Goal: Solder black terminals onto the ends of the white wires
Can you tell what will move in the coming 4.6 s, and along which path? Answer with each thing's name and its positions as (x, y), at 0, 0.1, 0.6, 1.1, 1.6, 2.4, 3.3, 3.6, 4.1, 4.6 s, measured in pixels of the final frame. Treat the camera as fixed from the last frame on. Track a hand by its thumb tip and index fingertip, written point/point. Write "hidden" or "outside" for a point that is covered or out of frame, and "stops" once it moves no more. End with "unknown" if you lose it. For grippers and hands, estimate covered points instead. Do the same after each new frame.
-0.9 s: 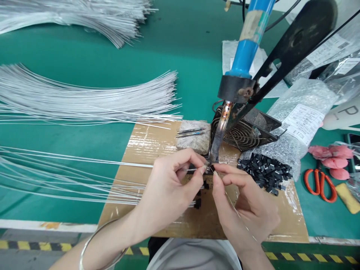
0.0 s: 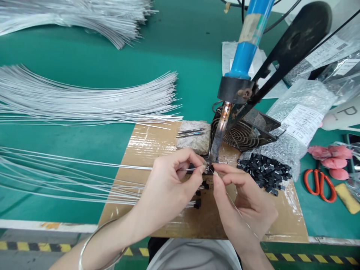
white wire pair with black terminal: (107, 164) (107, 165) (108, 165) (108, 165) (110, 166) (98, 161) hidden hidden hidden hidden
thin silver solder wire: (237, 211) (237, 210) (239, 208) (239, 208) (238, 208) (307, 200) (286, 201) (284, 201) (282, 202) (278, 199)
left hand: (202, 167)/(204, 174) (204, 166)/(204, 173) (206, 164)/(204, 171) (206, 164)/(204, 169) (206, 164)/(204, 171) (182, 193)/(193, 198) (145, 120)/(149, 126) (137, 122)/(140, 125) (140, 124)/(146, 128) (123, 118)/(132, 119)
right hand: (216, 177)/(217, 187) (216, 176)/(218, 187) (217, 176)/(219, 186) (218, 176)/(219, 187) (217, 175)/(218, 186) (321, 179)/(278, 171) (292, 182)/(259, 177) (289, 181)/(259, 178) (282, 179)/(258, 178) (277, 178)/(257, 179)

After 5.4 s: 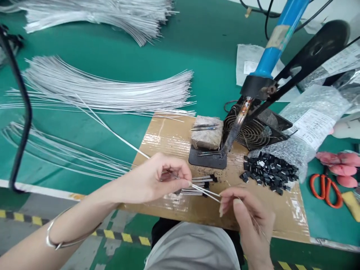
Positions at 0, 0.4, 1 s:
thin silver solder wire: (253, 220) (245, 211) (247, 217)
pair of white wires: (134, 147) (127, 145) (129, 151)
left hand: (191, 181)/(185, 189) (192, 183)/(191, 193) (198, 181)/(193, 188)
right hand: (231, 195)/(220, 200) (217, 190)/(217, 202) (216, 201)/(216, 205)

